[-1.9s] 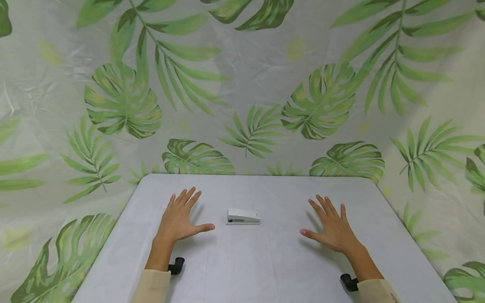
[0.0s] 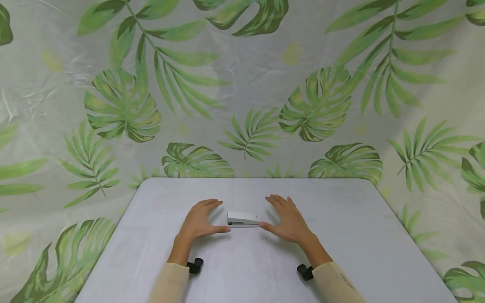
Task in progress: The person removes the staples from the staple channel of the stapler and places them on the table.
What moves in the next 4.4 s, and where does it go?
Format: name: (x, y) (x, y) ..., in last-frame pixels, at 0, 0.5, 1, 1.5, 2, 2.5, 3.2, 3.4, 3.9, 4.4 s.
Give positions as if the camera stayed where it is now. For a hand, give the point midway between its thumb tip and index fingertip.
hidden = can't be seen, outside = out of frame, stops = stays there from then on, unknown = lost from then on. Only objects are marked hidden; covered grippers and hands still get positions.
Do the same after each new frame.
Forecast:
white stapler: (242, 219) (242, 219) (240, 219) (237, 217) (238, 216) (245, 217) (252, 219) (253, 219) stops
right hand: (266, 209) (251, 211) (243, 215) (239, 215) (240, 214) (250, 206) (262, 204) (265, 205) (275, 207) (281, 211)

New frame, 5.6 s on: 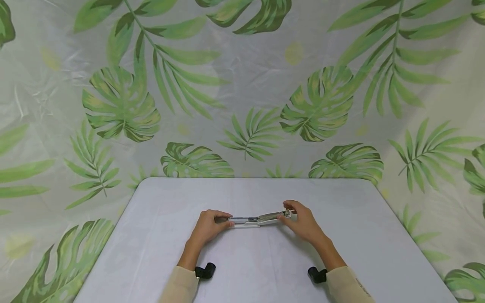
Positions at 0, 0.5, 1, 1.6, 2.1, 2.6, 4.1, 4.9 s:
white stapler: (257, 221) (256, 220) (250, 222) (243, 223) stops
right hand: (283, 209) (272, 206) (257, 212) (249, 217) stops

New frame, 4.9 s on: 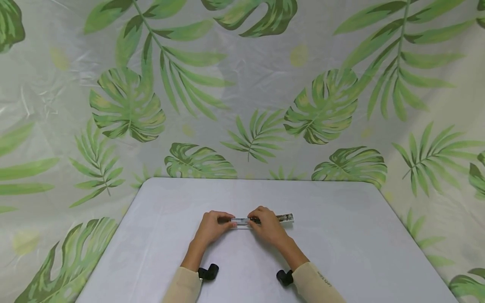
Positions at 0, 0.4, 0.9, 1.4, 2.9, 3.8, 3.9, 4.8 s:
white stapler: (245, 225) (245, 225) (246, 224) (247, 225) (256, 222) (259, 222) stops
silver strip of staples: (246, 221) (247, 220) (246, 219) (248, 219) (259, 215) (272, 211) (274, 211) (289, 211)
right hand: (251, 219) (251, 219) (253, 217) (255, 217) (265, 214) (278, 211) (280, 211) (295, 211)

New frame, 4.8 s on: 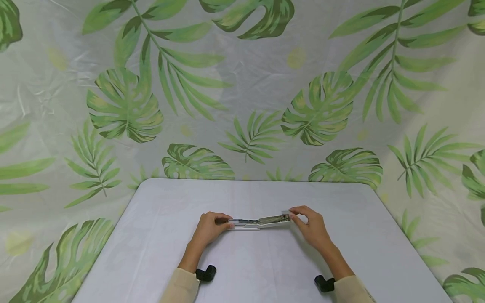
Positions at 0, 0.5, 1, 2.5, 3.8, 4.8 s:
silver strip of staples: (286, 212) (294, 214) (300, 215) (300, 225) stops
right hand: (292, 212) (300, 213) (305, 213) (305, 224) (307, 222) (295, 206)

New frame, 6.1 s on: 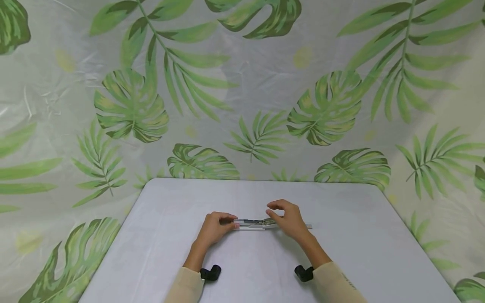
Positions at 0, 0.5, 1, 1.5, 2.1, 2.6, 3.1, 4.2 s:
white stapler: (261, 223) (255, 224) (245, 225) (242, 226) (241, 226) (280, 220) stops
right hand: (270, 208) (260, 212) (250, 218) (248, 221) (247, 223) (245, 221) (244, 220) (248, 217)

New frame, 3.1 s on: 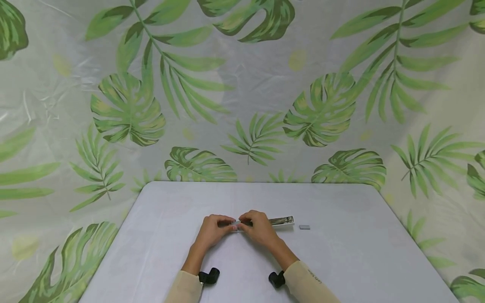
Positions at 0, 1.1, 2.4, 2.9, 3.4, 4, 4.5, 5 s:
white stapler: (277, 221) (278, 221) (256, 226) (260, 225) stops
silver strip of staples: (236, 223) (239, 221) (256, 216) (274, 211) (289, 209) (306, 208) (317, 210) (322, 215)
right hand: (242, 221) (245, 219) (262, 215) (279, 210) (295, 209) (312, 206) (324, 209) (328, 214)

